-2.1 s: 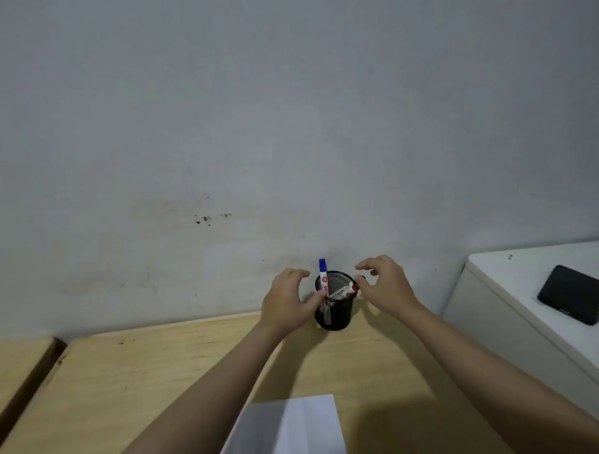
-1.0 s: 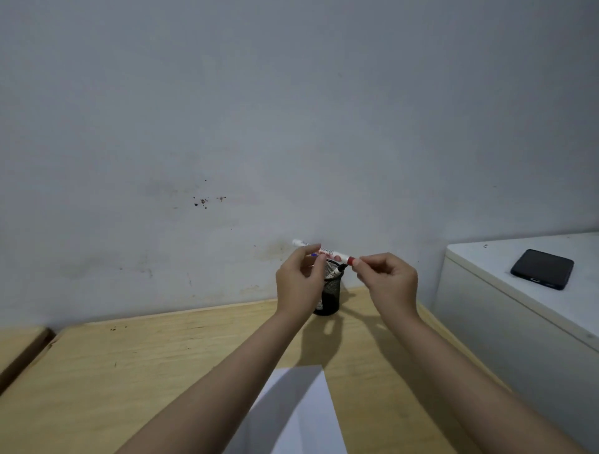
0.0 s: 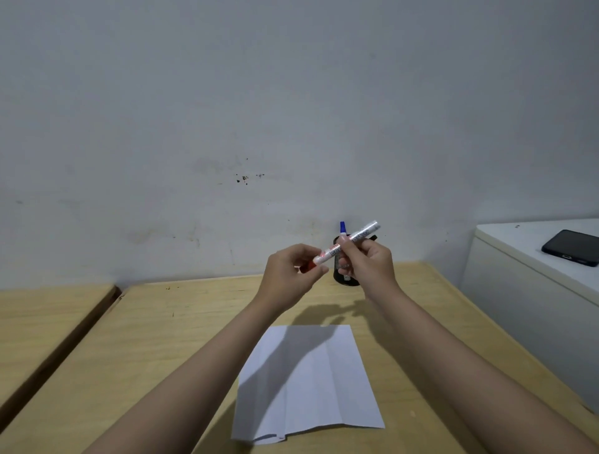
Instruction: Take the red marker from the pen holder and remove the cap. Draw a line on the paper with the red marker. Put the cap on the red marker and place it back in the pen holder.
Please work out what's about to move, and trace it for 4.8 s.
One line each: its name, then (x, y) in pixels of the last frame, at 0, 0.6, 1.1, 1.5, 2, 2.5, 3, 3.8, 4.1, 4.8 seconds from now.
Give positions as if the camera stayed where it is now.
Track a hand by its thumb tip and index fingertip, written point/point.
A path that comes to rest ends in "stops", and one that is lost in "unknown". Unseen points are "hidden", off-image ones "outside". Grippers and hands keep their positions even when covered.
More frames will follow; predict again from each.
red marker: (343, 245) (367, 238) (333, 261) (315, 272) (286, 312) (276, 318) (273, 320) (287, 311) (296, 301) (310, 290)
red marker cap: (307, 267) (278, 285) (258, 301) (244, 312) (241, 312) (241, 312) (241, 312) (243, 311) (249, 301) (270, 292)
left hand: (324, 266)/(323, 257) (277, 288)/(281, 287) (236, 313)/(240, 308) (240, 309)/(237, 297) (254, 352)/(250, 333) (252, 354)/(249, 332) (253, 352)/(249, 332) (244, 312)/(251, 301) (246, 300)/(247, 295) (265, 294)/(269, 289)
right hand: (341, 237)/(336, 247) (345, 235)/(337, 245) (312, 264)/(307, 274) (292, 278)/(289, 288) (264, 317)/(262, 317) (253, 327)/(256, 326) (251, 329)/(253, 329) (269, 314)/(266, 314) (275, 300)/(275, 300) (285, 288)/(282, 287)

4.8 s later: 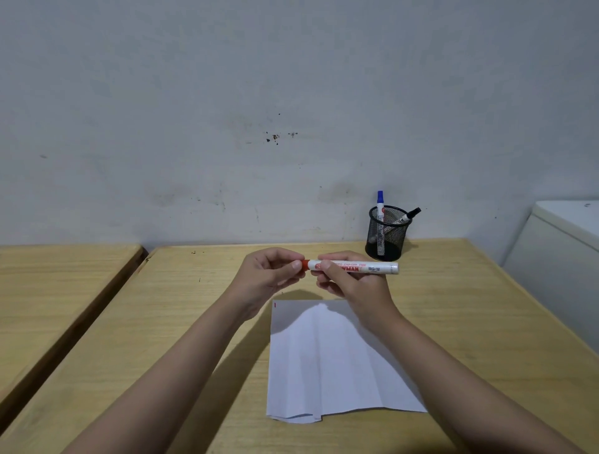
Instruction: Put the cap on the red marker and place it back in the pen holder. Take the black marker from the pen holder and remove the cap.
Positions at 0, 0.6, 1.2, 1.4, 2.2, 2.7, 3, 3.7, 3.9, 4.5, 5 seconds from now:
red marker: (350, 267) (340, 241) (412, 192) (404, 210) (386, 233) stops
red marker cap: (303, 265) (316, 231) (437, 171) (418, 186) (392, 202) (376, 212) stops
black marker: (396, 224) (396, 224) (396, 224) (401, 214) (426, 161) (343, 196) (341, 214) (335, 236) (366, 220) (349, 250) (326, 267)
black marker cap: (414, 212) (414, 212) (414, 212) (421, 204) (459, 160) (371, 227) (350, 238) (298, 263) (280, 269) (266, 281) (255, 291)
left hand: (299, 267)/(303, 262) (316, 228)/(316, 228) (386, 220)/(375, 212) (390, 214)/(376, 215) (390, 202)/(380, 203) (360, 211)/(347, 204) (321, 237)/(324, 231) (302, 265)/(303, 266) (276, 267)/(281, 276) (253, 288)/(256, 286) (282, 318)/(270, 294)
right hand: (322, 263)/(319, 262) (333, 248)/(340, 232) (424, 184)/(426, 187) (411, 204)/(419, 209) (451, 160)/(447, 156) (370, 231)/(372, 223) (338, 216)/(337, 223) (314, 238)/(312, 249) (343, 221)/(339, 228) (328, 253)/(329, 264) (303, 267)/(301, 275)

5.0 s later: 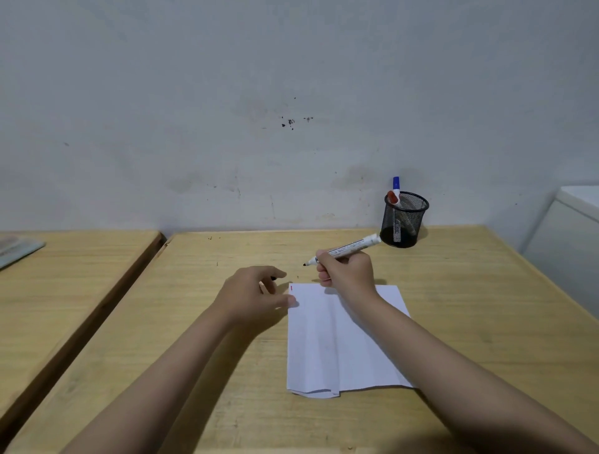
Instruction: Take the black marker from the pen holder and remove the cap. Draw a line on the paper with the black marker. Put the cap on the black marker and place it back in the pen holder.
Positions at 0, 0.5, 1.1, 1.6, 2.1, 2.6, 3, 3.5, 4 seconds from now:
black marker: (343, 251) (329, 275) (325, 278) (335, 274) (344, 267) (361, 248) (361, 238) (354, 229) (408, 202)
black marker cap: (273, 277) (273, 277) (273, 277) (273, 277) (279, 268) (312, 247) (318, 240) (328, 224) (408, 171)
left hand: (299, 300)/(287, 278) (297, 308)/(294, 288) (297, 309)/(293, 287) (299, 310)/(294, 286) (276, 268)/(278, 265) (306, 251)/(309, 244) (314, 243)/(317, 237) (324, 223)/(325, 218) (364, 201)/(359, 190)
right hand: (319, 251)/(318, 259) (310, 279)/(307, 281) (307, 282)/(304, 284) (316, 275)/(313, 276) (324, 266)/(319, 266) (338, 243)/(334, 243) (337, 234)/(332, 236) (350, 226)/(356, 222) (409, 190)/(408, 186)

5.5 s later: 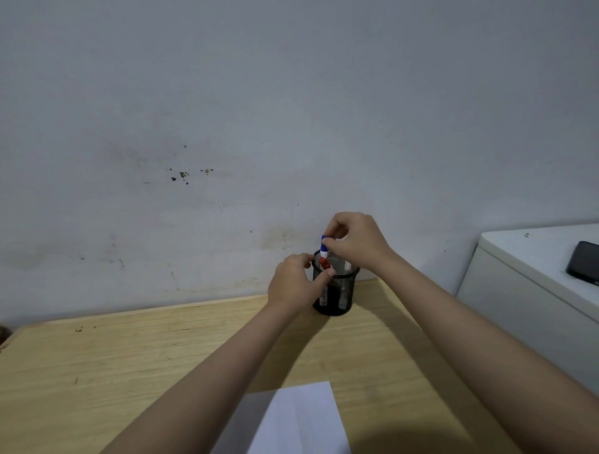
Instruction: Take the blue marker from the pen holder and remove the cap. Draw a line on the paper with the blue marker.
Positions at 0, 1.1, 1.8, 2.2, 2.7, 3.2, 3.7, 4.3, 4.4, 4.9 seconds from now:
blue marker: (324, 271) (258, 295) (317, 281) (294, 297) (297, 301) (271, 341) (253, 375) (236, 396) (237, 396) (232, 400)
blue marker cap: (324, 243) (267, 415) (267, 395) (229, 387) (160, 398) (143, 405) (123, 428) stops
left hand: (334, 267)/(317, 257) (267, 307)/(250, 294) (276, 360)/(265, 331) (244, 350)/(252, 342) (170, 376)/(179, 365) (157, 393)/(160, 353) (196, 430)/(189, 395) (195, 453)/(186, 427) (196, 452)/(189, 421) (195, 448)/(188, 415)
right hand: (327, 241)/(324, 238) (300, 332)/(304, 321) (288, 319)/(294, 322) (271, 313)/(266, 322) (272, 315)/(272, 328) (238, 356)/(243, 363) (219, 380)/(215, 382) (206, 414)/(204, 414) (206, 416)/(203, 412) (202, 422)/(201, 423)

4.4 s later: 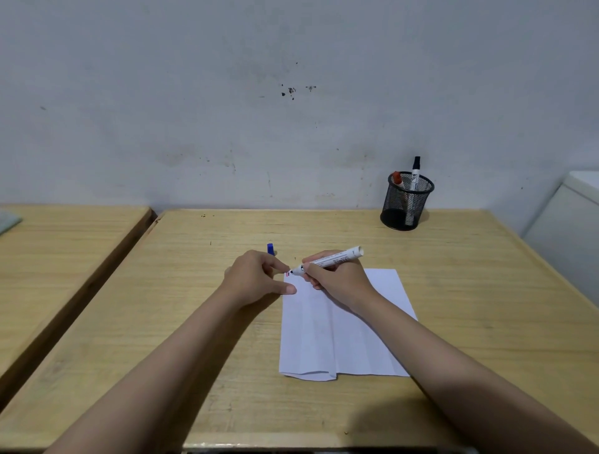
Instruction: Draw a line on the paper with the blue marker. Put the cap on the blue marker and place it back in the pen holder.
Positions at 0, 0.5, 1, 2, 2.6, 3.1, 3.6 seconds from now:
blue marker: (328, 260) (326, 261) (341, 255) (359, 230) (351, 212) (417, 182) (435, 169)
blue marker cap: (271, 249) (271, 249) (271, 249) (316, 230) (322, 210) (406, 149) (458, 135)
left hand: (299, 290)/(293, 273) (298, 288)/(291, 271) (278, 251)/(278, 238) (312, 233)/(314, 224) (323, 212)/(323, 205) (375, 177)/(372, 167) (415, 187)/(401, 186)
right hand: (308, 268)/(304, 267) (305, 270)/(304, 272) (318, 256)/(314, 255) (336, 225)/(336, 228) (346, 218)/(355, 217) (413, 176)/(416, 173) (443, 162)/(443, 163)

